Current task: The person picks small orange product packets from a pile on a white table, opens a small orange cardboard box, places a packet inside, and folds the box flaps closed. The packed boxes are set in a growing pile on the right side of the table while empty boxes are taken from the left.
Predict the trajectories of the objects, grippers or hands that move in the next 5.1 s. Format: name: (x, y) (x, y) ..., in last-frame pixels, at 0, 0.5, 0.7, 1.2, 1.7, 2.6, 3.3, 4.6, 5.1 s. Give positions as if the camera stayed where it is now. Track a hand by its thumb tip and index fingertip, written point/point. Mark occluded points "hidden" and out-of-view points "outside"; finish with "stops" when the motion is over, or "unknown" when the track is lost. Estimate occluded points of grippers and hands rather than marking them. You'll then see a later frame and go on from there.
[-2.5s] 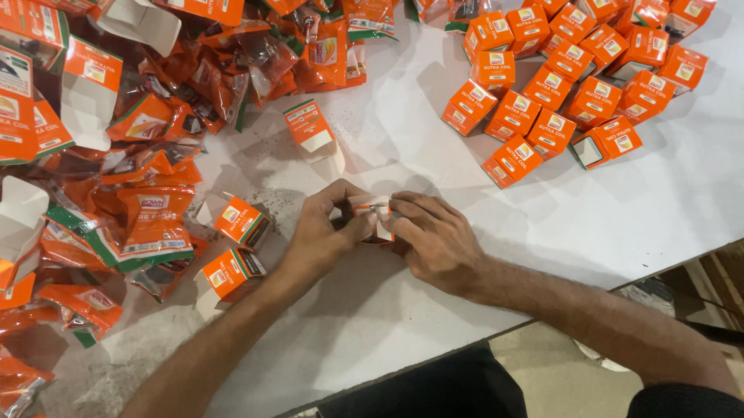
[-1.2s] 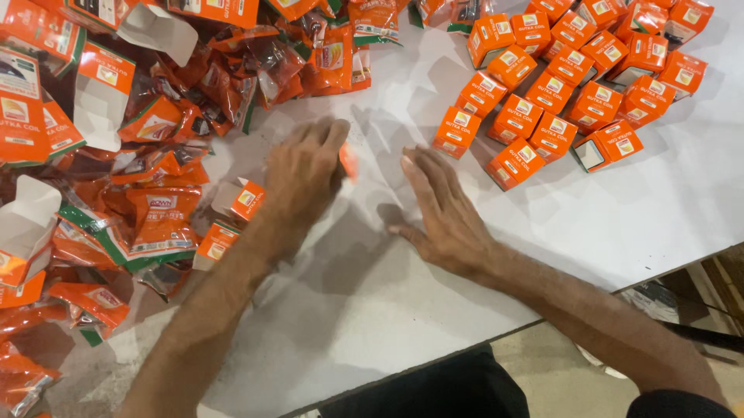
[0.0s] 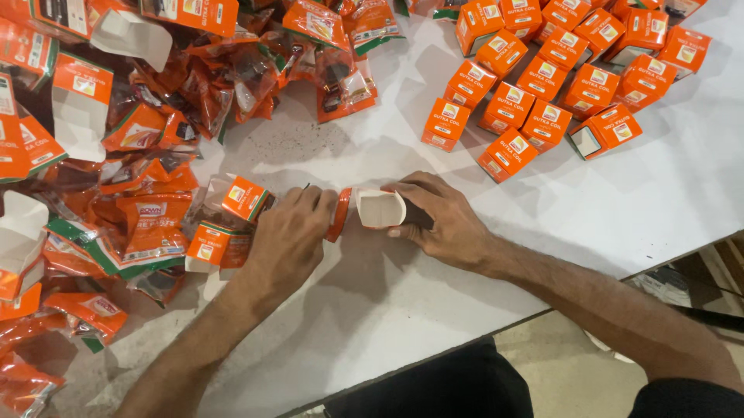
small orange cardboard box: (389, 210) (396, 216) (395, 215) (381, 209) (380, 212) (389, 214) (444, 117) (495, 74) (495, 74)
small orange cardboard box: (242, 199) (242, 199) (242, 199) (242, 199) (242, 199) (242, 199) (242, 199) (398, 210) (397, 217)
orange plastic product packet: (337, 215) (371, 223) (374, 214) (372, 204) (372, 211) hidden hidden hidden hidden
orange plastic product packet: hidden hidden hidden hidden hidden hidden hidden (326, 154) (384, 229)
left hand: (316, 222)/(328, 195) (367, 235)/(372, 225) (376, 237)/(382, 211) (378, 202)/(369, 187) (362, 207)/(372, 195) (376, 234)/(377, 218) (354, 248)/(350, 230) (319, 170)/(325, 134) (380, 237)/(373, 208)
right hand: (389, 236)/(387, 188) (389, 244)/(389, 195) (387, 244)/(387, 195) (387, 238)/(398, 182) (399, 232)/(375, 196) (393, 232)/(404, 196) (436, 133)/(448, 85) (388, 234)/(390, 188) (395, 238)/(385, 194)

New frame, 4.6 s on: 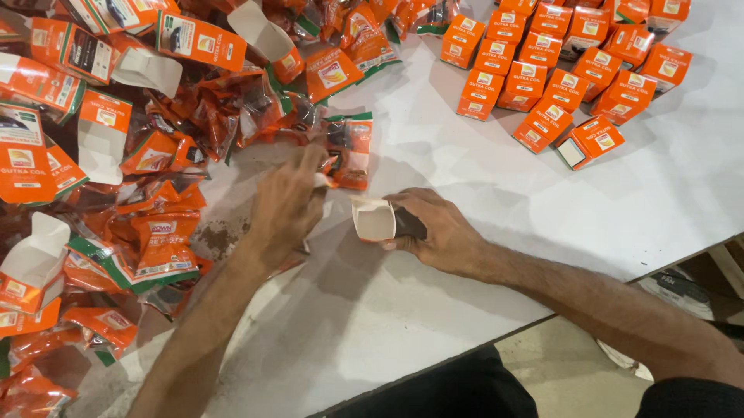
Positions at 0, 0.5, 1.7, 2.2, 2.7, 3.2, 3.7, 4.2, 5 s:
small orange cardboard box: (387, 221) (390, 229) (371, 226) (379, 228) (377, 230) (459, 123) stops
small orange cardboard box: hidden hidden hidden hidden (343, 186) (374, 260) (388, 218) (391, 230) (394, 225)
orange plastic product packet: (324, 172) (380, 242) hidden hidden hidden hidden hidden hidden hidden
orange plastic product packet: (351, 151) (351, 151) (351, 151) (351, 151) (351, 151) (351, 151) (371, 96) (375, 259) (376, 222)
left hand: (319, 187)/(323, 154) (377, 250)/(368, 221) (368, 226)/(363, 221) (370, 247)/(366, 227) (363, 268)/(367, 244) (342, 287)/(353, 261) (369, 119)/(378, 90) (367, 269)/(369, 272) (378, 221)/(373, 210)
right hand: (386, 247)/(387, 202) (392, 251)/(382, 208) (389, 250)/(381, 225) (387, 245)/(395, 213) (393, 243)/(377, 199) (379, 291)/(356, 223) (392, 239)/(391, 186) (392, 254)/(388, 212) (385, 252)/(389, 203)

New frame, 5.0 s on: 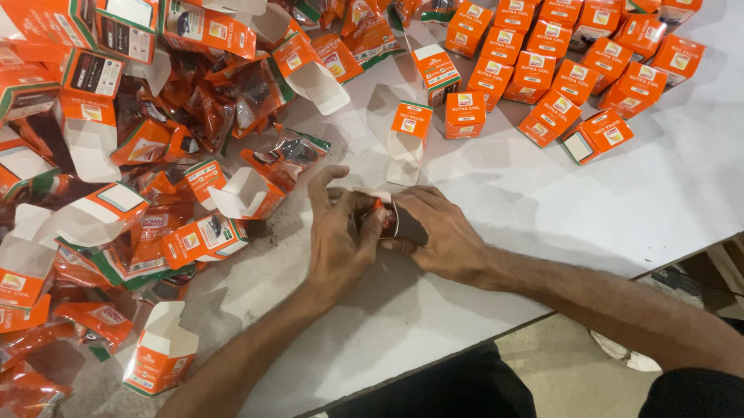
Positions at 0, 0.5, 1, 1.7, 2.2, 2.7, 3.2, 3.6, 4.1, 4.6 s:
small orange cardboard box: (395, 219) (376, 217) (376, 220) (391, 223) (494, 129) (503, 131) (512, 132) stops
small orange cardboard box: (409, 131) (409, 131) (409, 131) (409, 131) (409, 131) (446, 124) (389, 234) (384, 230) (377, 234) (366, 233)
orange plastic product packet: (291, 156) (291, 156) (291, 156) (291, 156) (291, 156) (315, 152) (345, 281) (375, 242) (367, 232) (363, 238)
left hand: (379, 215)/(374, 203) (373, 207)/(371, 204) (373, 215)/(368, 207) (378, 251)/(373, 237) (285, 215)/(268, 187) (320, 165)/(299, 139) (351, 282)/(319, 289) (385, 269)/(373, 236) (369, 239)/(346, 211) (350, 241)/(362, 225)
right hand: (386, 247)/(391, 197) (387, 244)/(383, 208) (389, 245)/(384, 215) (389, 243)/(401, 205) (474, 159)/(464, 119) (422, 169)/(449, 93) (388, 266)/(378, 219) (392, 263)/(382, 229) (389, 263)/(379, 208) (393, 258)/(370, 223)

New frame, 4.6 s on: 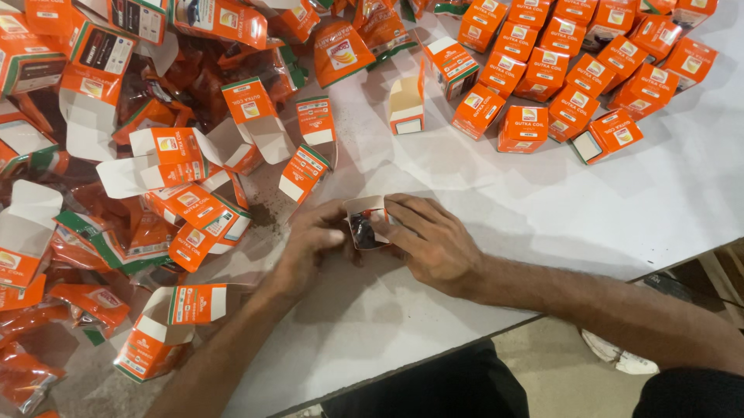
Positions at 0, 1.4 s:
small orange cardboard box: (370, 225) (513, 118)
left hand: (354, 233)/(365, 217) (372, 234)/(374, 216)
right hand: (395, 252)/(374, 215) (413, 155)/(462, 80)

